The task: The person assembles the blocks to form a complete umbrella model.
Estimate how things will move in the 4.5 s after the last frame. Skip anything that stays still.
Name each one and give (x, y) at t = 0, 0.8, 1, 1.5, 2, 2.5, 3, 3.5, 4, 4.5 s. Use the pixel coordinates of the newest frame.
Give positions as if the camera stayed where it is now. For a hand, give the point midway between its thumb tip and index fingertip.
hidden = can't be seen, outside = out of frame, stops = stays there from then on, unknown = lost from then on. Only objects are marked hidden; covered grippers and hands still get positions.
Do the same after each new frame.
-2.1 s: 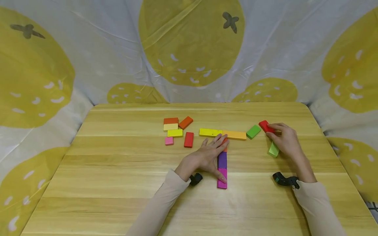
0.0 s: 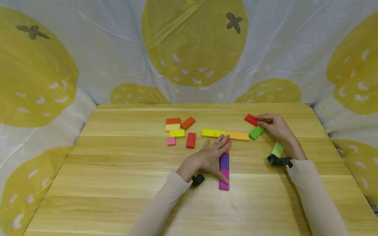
light green block: (278, 149) (278, 149) (278, 149) (278, 149) (273, 148) (272, 148) (272, 143) (268, 137) (256, 120) (239, 112)
right hand: (253, 120) (261, 123) (268, 131) (275, 147) (267, 148) (266, 149) (265, 144) (261, 136) (251, 120) (234, 112)

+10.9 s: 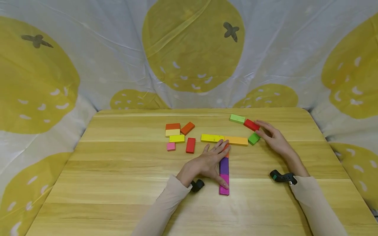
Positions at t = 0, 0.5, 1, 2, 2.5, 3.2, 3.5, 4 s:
dark orange block: (188, 128) (188, 128) (188, 128) (188, 127) (188, 127) (206, 120) (214, 119) (219, 118)

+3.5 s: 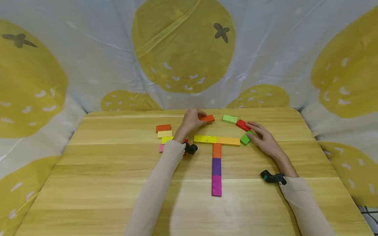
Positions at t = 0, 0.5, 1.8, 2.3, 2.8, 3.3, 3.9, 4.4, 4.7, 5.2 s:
dark orange block: (207, 119) (212, 118) (215, 119) stops
left hand: (203, 119) (208, 119) (209, 120) (209, 122) (209, 122) (210, 121) (209, 121) (198, 117) (173, 120) (158, 128)

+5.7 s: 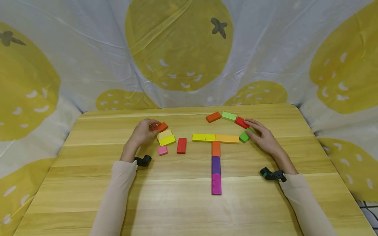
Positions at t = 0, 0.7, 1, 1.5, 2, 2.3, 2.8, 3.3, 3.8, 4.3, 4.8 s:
dark orange block: (160, 128) (169, 121) (186, 121) (197, 123) (199, 124) (200, 124) (203, 124) (203, 124) (204, 122) hidden hidden
left hand: (156, 128) (167, 122) (184, 121) (195, 122) (195, 125) (196, 126) (198, 125) (199, 125) (202, 120) (206, 119) (205, 117)

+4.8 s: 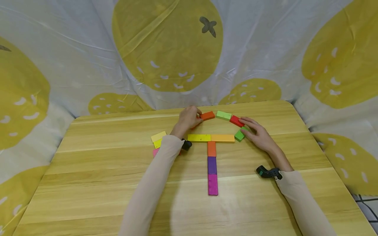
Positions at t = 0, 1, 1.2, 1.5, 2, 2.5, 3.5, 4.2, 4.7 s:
red block: (177, 146) (177, 146) (177, 146) (177, 146) (177, 146) (177, 146) (177, 147) (182, 134) (184, 132)
left hand: (199, 117) (200, 115) (201, 115) (200, 115) (191, 122) (189, 123) (173, 148) (178, 134) (181, 132)

